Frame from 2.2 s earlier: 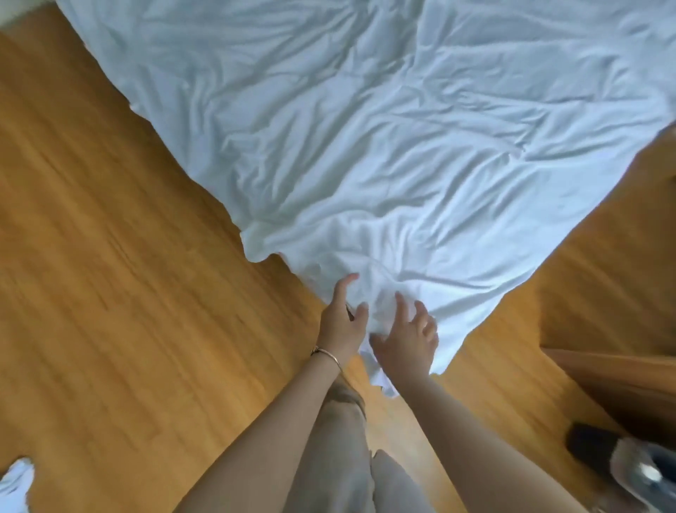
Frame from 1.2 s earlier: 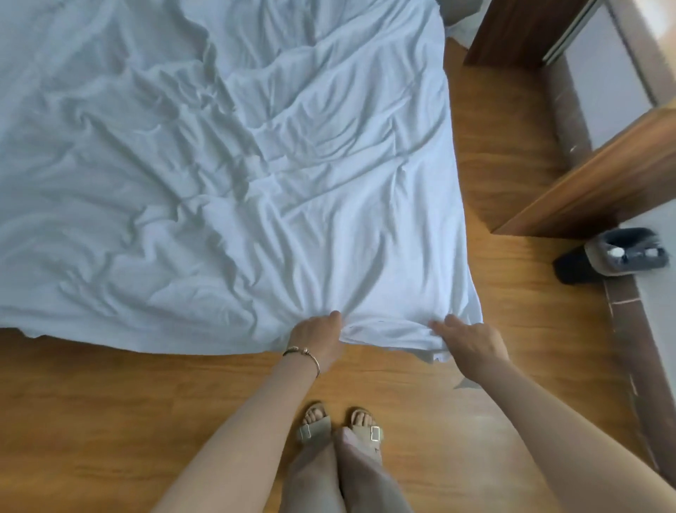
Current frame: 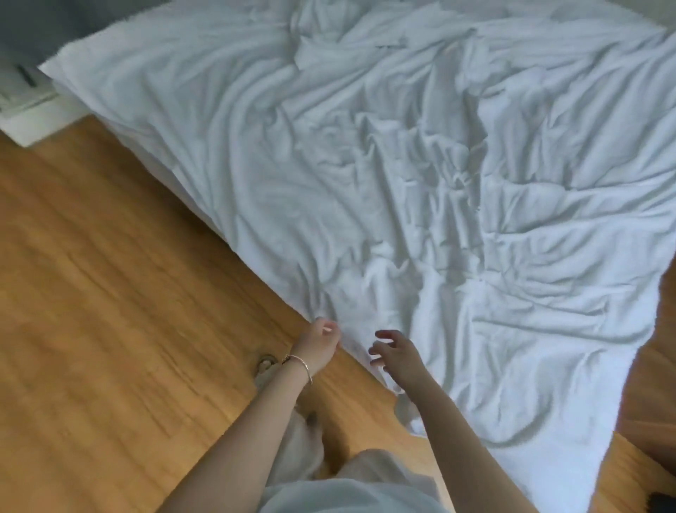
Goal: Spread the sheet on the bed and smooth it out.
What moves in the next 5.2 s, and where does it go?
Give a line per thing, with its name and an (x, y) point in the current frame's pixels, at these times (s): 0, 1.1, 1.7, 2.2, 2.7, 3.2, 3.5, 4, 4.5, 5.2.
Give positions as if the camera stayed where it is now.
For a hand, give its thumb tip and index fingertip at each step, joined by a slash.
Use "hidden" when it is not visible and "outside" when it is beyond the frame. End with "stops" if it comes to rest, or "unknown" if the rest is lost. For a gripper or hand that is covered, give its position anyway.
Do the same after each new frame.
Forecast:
white bed sheet: (423, 180) (423, 180) (228, 64) (211, 71) (184, 79) (201, 45) (201, 45) (201, 45) (201, 45) (371, 87)
left hand: (335, 329)/(340, 328) (136, 74)/(143, 77) (90, 39)/(99, 34) (70, 42)/(74, 42) (46, 32)/(59, 43) (28, 14)/(40, 27) outside outside outside (297, 15)/(302, 32)
right hand: (375, 348)/(374, 338) (156, 79)/(158, 85) (99, 60)/(116, 62) (40, 73)/(75, 47) (45, 59)/(57, 35) (36, 37)/(62, 46) outside/(94, 5) outside outside (305, 44)/(274, 60)

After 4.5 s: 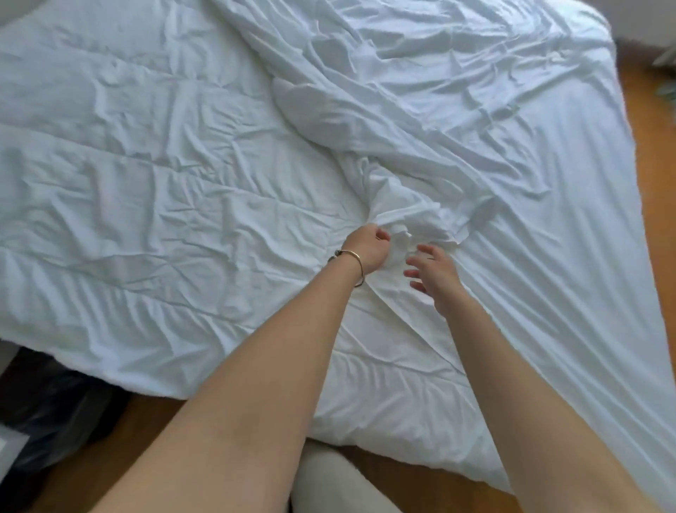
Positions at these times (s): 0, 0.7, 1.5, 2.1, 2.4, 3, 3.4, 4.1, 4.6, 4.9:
white bed sheet: (486, 137) (453, 129) (328, 116) (348, 155) (355, 166) (229, 142) (165, 145) (123, 195) (109, 197) (130, 192)
left hand: (384, 247)/(391, 244) (394, 228)/(397, 224) (136, 184)/(134, 190) (119, 241)/(137, 207) (165, 218)/(174, 188) outside outside outside outside outside
right hand: (408, 258)/(414, 247) (463, 181)/(498, 209) (90, 225)/(114, 213) (248, 249)/(304, 242) (274, 242)/(321, 250) outside outside outside outside outside

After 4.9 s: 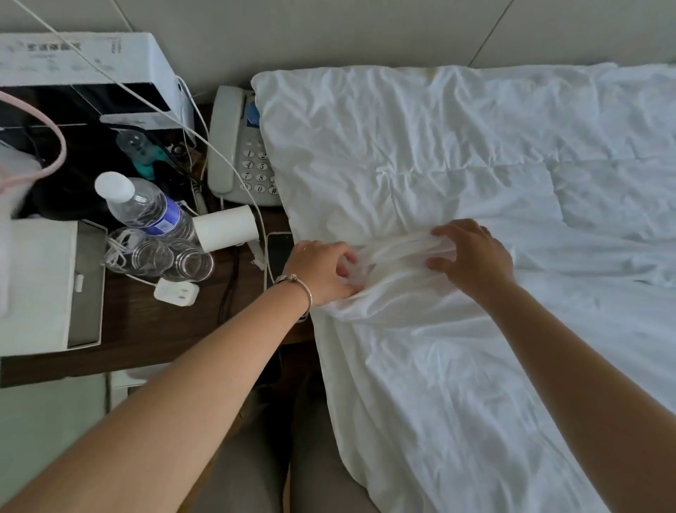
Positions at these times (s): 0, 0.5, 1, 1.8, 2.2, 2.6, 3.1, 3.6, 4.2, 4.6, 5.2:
white bed sheet: (528, 349) (534, 361) (543, 353) (519, 345) (495, 318) (464, 224) (442, 201) (457, 214) (462, 209) (462, 207) (482, 186)
left hand: (365, 284)/(356, 262) (359, 285)/(357, 268) (314, 230)/(310, 232) (347, 182)/(335, 179) (210, 90)/(216, 126) (213, 92)/(222, 114) (325, 98)/(320, 91) (331, 93)/(324, 104) (319, 93)/(312, 100) (324, 63)/(318, 72) (357, 109)/(366, 92)
right hand: (430, 260)/(435, 231) (414, 254)/(416, 229) (456, 311)/(451, 315) (353, 168)/(349, 175) (376, 146)/(374, 150) (399, 89)/(409, 103) (394, 89)/(395, 89) (464, 121)/(470, 135) (464, 100)/(479, 106) (479, 78)/(480, 80) (411, 104)/(408, 91)

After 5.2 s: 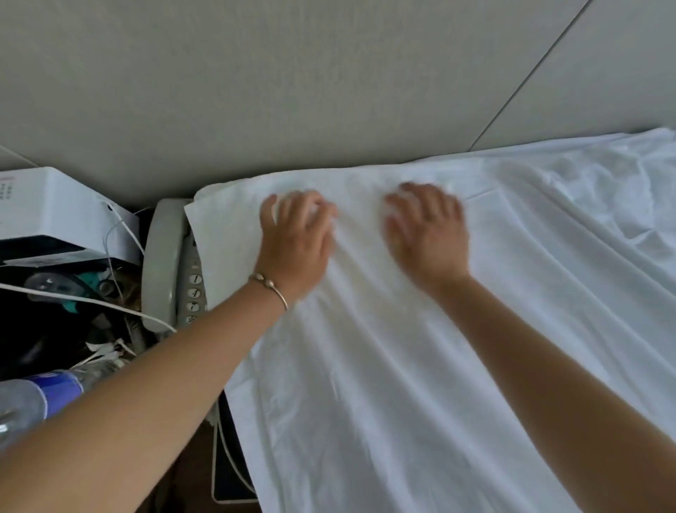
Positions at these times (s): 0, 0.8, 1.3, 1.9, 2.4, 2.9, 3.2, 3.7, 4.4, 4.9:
white bed sheet: (496, 328) (521, 417) outside outside outside outside outside outside (421, 369) (409, 349)
left hand: (323, 228)/(333, 206) (315, 310)/(298, 267) outside outside outside outside outside (321, 457)/(334, 415) (261, 214)/(249, 214) (222, 174)/(229, 161)
right hand: (393, 219)/(390, 198) (410, 390)/(419, 347) outside outside outside outside outside (379, 505)/(387, 460) (378, 195)/(382, 184) (381, 159)/(386, 156)

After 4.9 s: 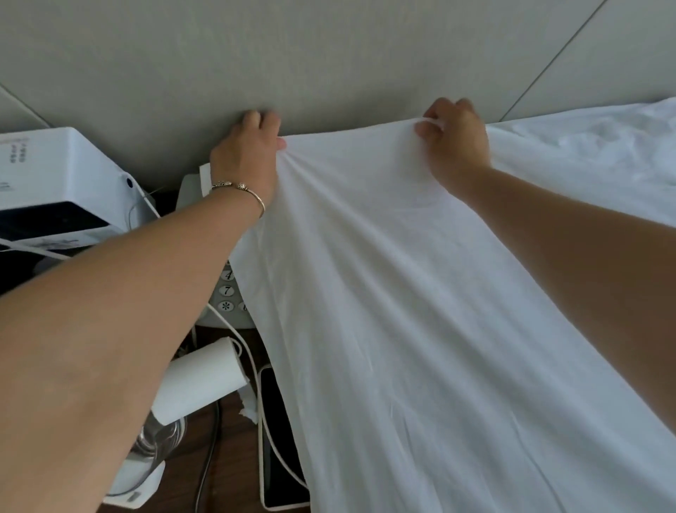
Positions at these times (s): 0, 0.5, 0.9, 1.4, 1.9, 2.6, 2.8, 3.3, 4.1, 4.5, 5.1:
white bed sheet: (475, 317) (550, 345) outside outside outside outside hidden hidden hidden hidden hidden
left hand: (257, 144)/(263, 130) (420, 239)/(404, 190) outside/(568, 493) outside outside outside outside unknown
right hand: (427, 122)/(429, 121) (471, 267)/(468, 231) outside/(621, 466) outside outside unknown

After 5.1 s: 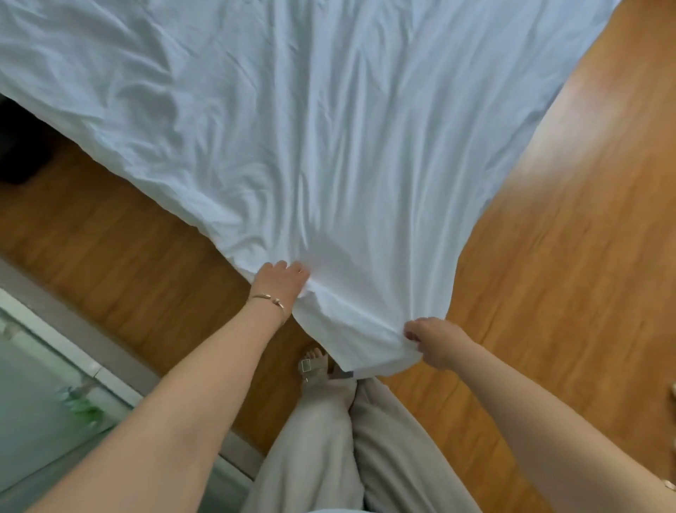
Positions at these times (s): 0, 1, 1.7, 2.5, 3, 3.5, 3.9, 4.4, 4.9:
white bed sheet: (327, 116) (403, 63) (441, 35) outside outside outside outside outside outside
left hand: (281, 297)/(305, 268) (511, 204)/(512, 175) (521, 155)/(507, 125) (600, 1)/outside outside outside outside outside outside
right hand: (420, 343)/(407, 337) (538, 189)/(521, 173) (546, 122)/(534, 109) outside outside outside outside outside outside

